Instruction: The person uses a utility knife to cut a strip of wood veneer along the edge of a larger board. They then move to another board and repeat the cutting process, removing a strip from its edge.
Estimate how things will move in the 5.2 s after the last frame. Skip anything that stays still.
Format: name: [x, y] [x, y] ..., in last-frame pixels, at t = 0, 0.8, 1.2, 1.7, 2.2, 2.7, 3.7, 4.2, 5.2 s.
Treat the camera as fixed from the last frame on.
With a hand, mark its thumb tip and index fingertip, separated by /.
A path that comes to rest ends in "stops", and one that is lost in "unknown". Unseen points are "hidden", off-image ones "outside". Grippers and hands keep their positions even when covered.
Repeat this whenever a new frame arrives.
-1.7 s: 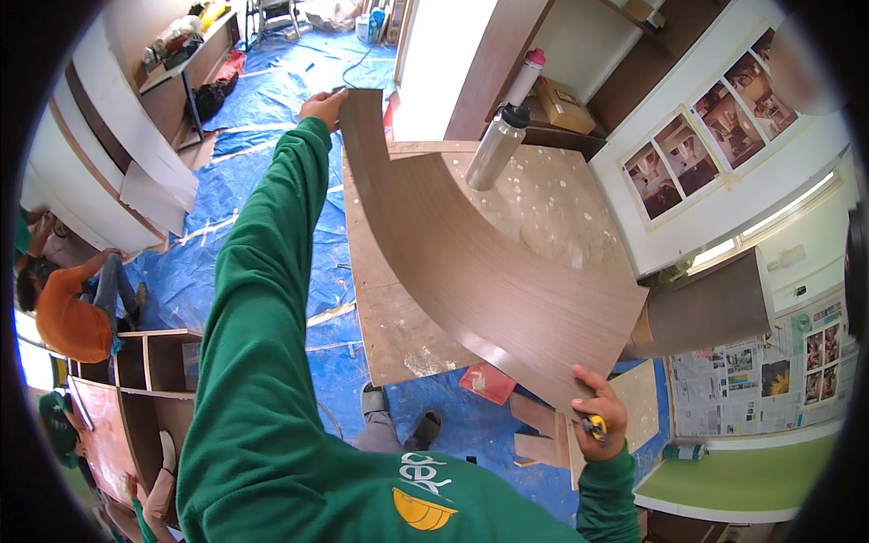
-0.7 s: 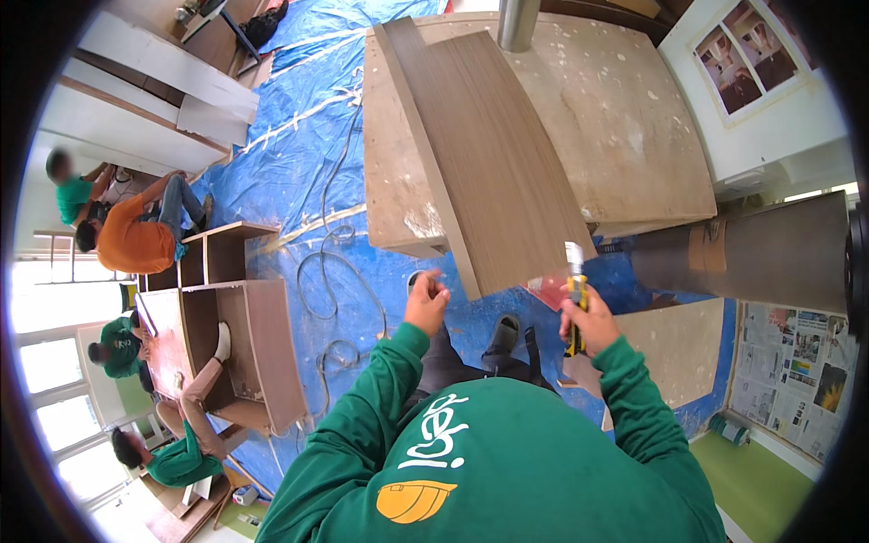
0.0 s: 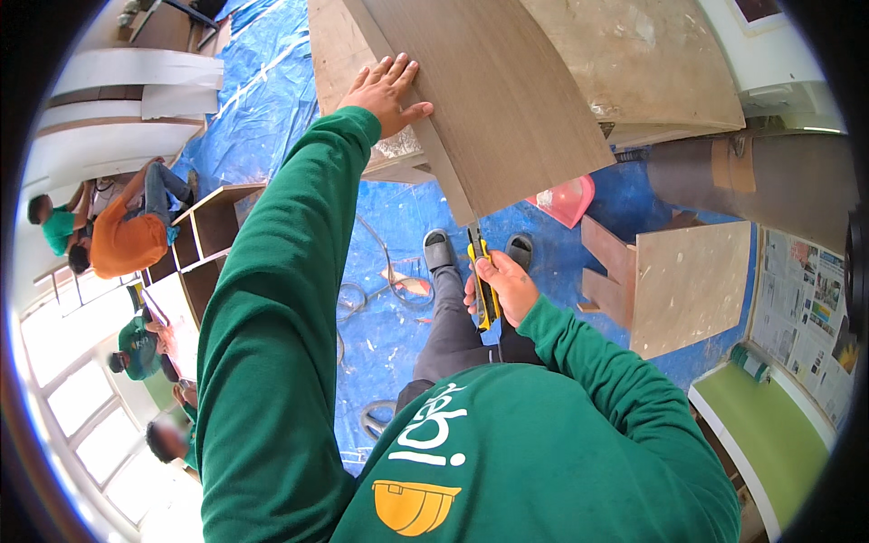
large wood-grain veneer sheet: [489, 95] [489, 95] [489, 95] [489, 95] [489, 95] [489, 95] [489, 95] [489, 95] [451, 47]
yellow and black utility knife: [482, 278] [465, 286] [458, 286] [430, 273] [414, 237] [395, 210] [613, 259] [606, 181] [511, 35]
right hand: [481, 260]/[472, 269] [469, 269]/[459, 276] [462, 265]/[453, 274] [443, 249]/[434, 256] [424, 213]/[417, 223] [405, 177]/[400, 193] [620, 254]/[609, 250] [586, 184]/[596, 184] [514, 49]/[496, 35]

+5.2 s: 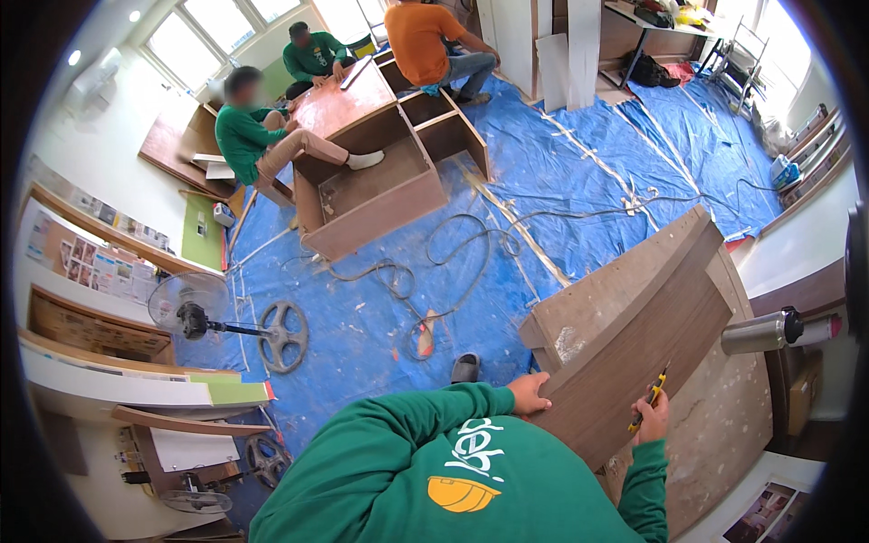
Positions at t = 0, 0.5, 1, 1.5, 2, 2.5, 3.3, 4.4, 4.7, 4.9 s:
large wood-grain veneer sheet: [638, 346] [624, 328] [622, 327] [619, 326] [619, 326] [619, 326] [626, 325] [619, 318] stops
yellow and black utility knife: [652, 396] [638, 377] [636, 376] [651, 383] [661, 385] [654, 384] [671, 381] [658, 384] [663, 373] [664, 369]
left hand: [548, 405]/[549, 381] [532, 337]/[535, 315] [531, 315]/[518, 296] [467, 344]/[472, 365] [481, 357]/[484, 359] [484, 379]/[474, 402] [523, 320]/[517, 318] [529, 319]/[524, 304] [531, 316]/[528, 303] [534, 311]/[531, 298]
right hand: [642, 402]/[650, 386] [634, 395]/[644, 370] [633, 396]/[642, 370] [639, 397]/[647, 388] [647, 387]/[649, 386] [640, 383]/[643, 390] [664, 376]/[662, 380] [656, 370]/[656, 370] [656, 362]/[657, 365] [661, 357]/[661, 361]

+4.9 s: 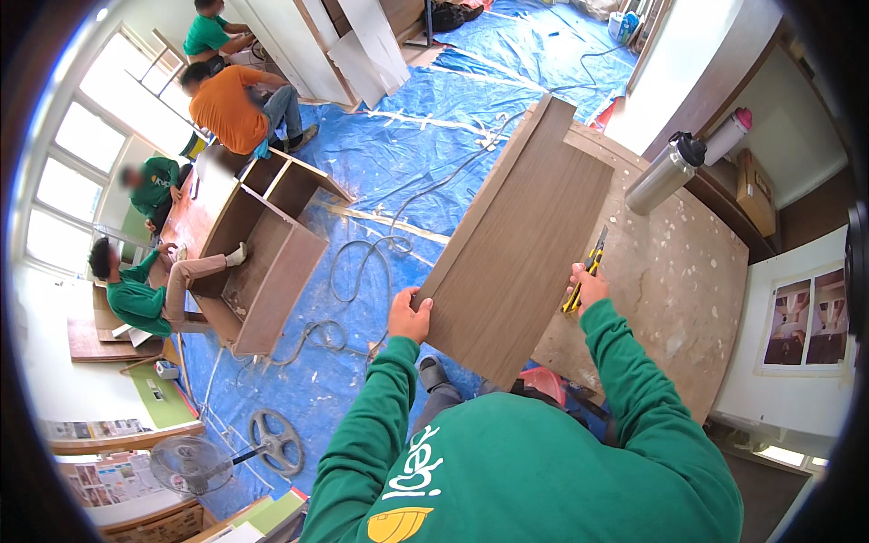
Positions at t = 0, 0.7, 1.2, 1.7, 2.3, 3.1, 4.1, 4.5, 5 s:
large wood-grain veneer sheet: [519, 251] [514, 244] [514, 244] [522, 242] [519, 233] [509, 236] [508, 238] [516, 221] [516, 221]
yellow and black utility knife: [587, 271] [582, 260] [596, 265] [543, 256] [482, 233] [483, 215] [508, 180] [524, 158] [530, 140]
left hand: [427, 302]/[417, 292] [422, 293]/[413, 285] [427, 295]/[415, 283] [442, 272]/[435, 255] [429, 267]/[427, 259] [434, 271]/[431, 259] [438, 278]/[425, 266] stops
right hand: [575, 264]/[578, 266] [569, 253]/[572, 255] [583, 265]/[585, 269] [552, 273]/[552, 250] [500, 242]/[490, 225] [496, 224]/[491, 206] [523, 188]/[515, 171] [537, 166]/[531, 150] [539, 146]/[532, 133]

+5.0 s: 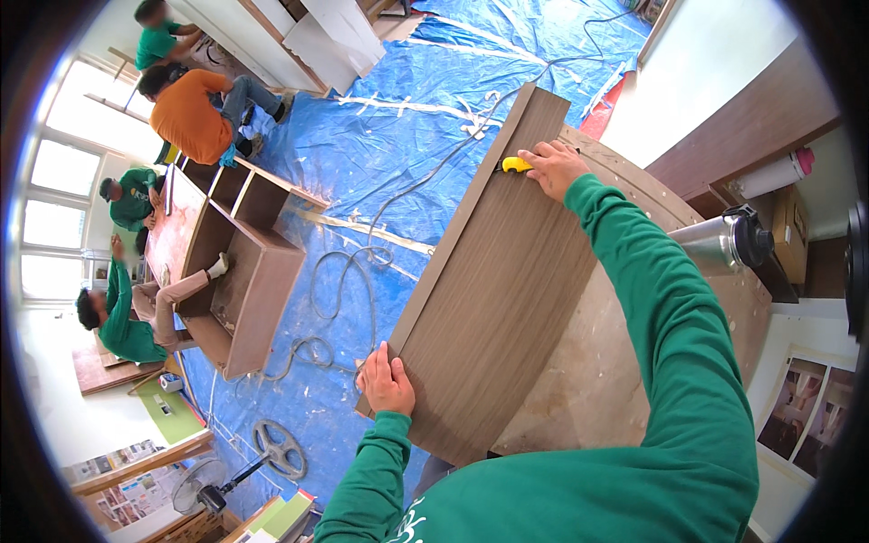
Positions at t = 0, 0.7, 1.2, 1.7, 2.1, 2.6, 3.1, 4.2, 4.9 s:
large wood-grain veneer sheet: [492, 285] [492, 285] [492, 285] [492, 285] [492, 285] [490, 307] [493, 313] [495, 323] [484, 318]
yellow and black utility knife: [517, 164] [533, 136] [550, 122] [578, 93] [549, 139] [560, 307] [570, 322] [572, 339] [466, 277]
long narrow veneer strip: hidden hidden hidden hidden hidden hidden [405, 339] [420, 329] [433, 294]
left hand: [396, 362]/[383, 345] [396, 365]/[383, 348] [397, 365]/[384, 347] [398, 365]/[384, 347] [401, 360]/[385, 344] [407, 358]/[392, 350] [407, 383]/[398, 368] [404, 388]/[392, 372] [427, 397]/[403, 382]
right hand: [531, 173]/[522, 152] [548, 146]/[538, 127] [565, 132]/[557, 113] [580, 102]/[587, 93] [550, 157]/[560, 149] [551, 326]/[560, 319] [555, 341]/[579, 325] [568, 367]/[589, 345] [486, 293]/[481, 261]

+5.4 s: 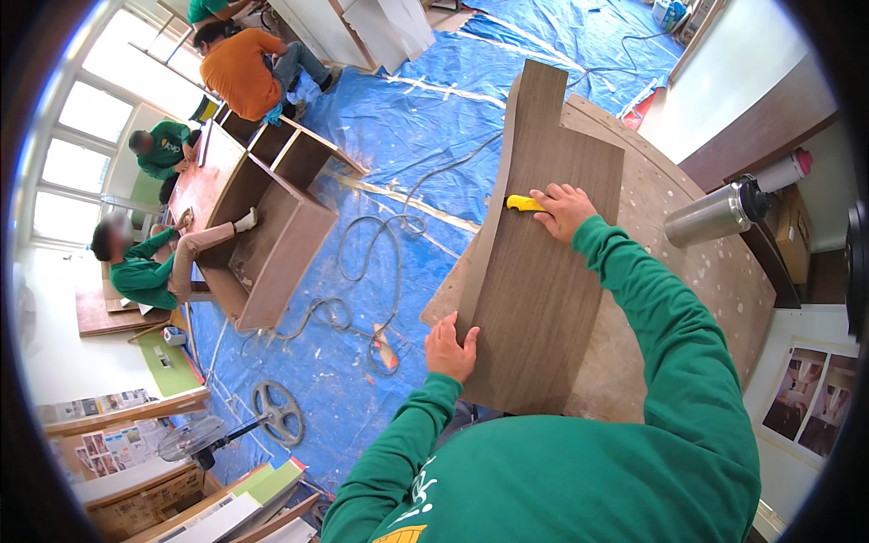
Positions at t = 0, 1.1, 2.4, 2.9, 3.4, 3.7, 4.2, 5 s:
yellow and black utility knife: [524, 204] [550, 187] [583, 215] [583, 215] hidden hidden hidden hidden
long narrow veneer strip: [492, 224] [428, 240] [275, 427] [231, 486] [238, 513] [257, 540] outside outside
left hand: [474, 330]/[453, 314] [409, 320]/[393, 310] [322, 499]/[328, 486] [331, 542]/[336, 533] outside outside outside outside
right hand: [540, 216]/[536, 192] [566, 203]/[566, 179] [264, 418]/[263, 428] [217, 487]/[223, 490] [185, 495]/[193, 500] [183, 512]/[192, 520] outside outside

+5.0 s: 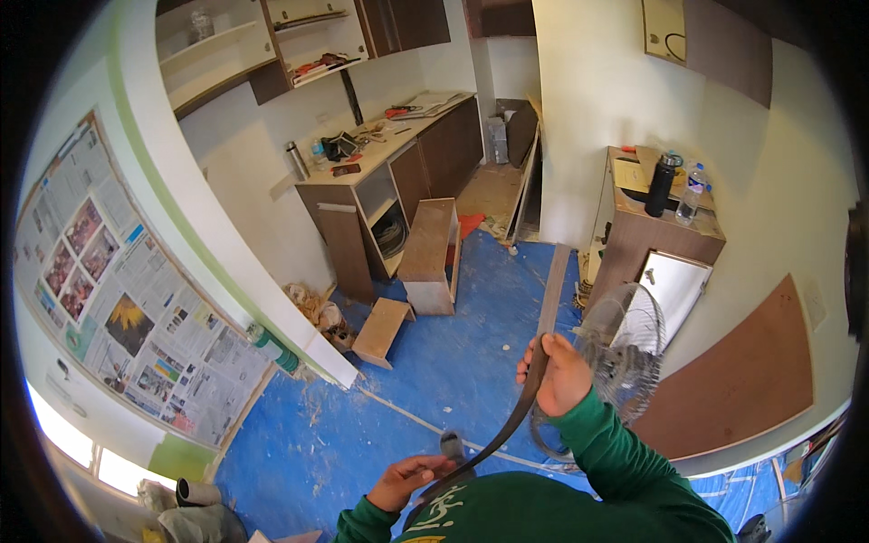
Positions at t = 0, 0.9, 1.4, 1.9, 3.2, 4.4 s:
long narrow veneer strip: [538, 367] [514, 177] [512, 129] [438, 106] [370, 31] [367, 48]
left hand: [429, 467]/[444, 462] [485, 235]/[477, 216] [496, 173]/[490, 162] [448, 118]/[441, 112] [373, 35]/[369, 32] [367, 28]/[363, 22]
right hand: [551, 336]/[537, 344] [526, 165]/[515, 164] [522, 117]/[517, 120] [559, 224]/[560, 230] [430, 63]/[428, 65] [401, 53]/[400, 54]

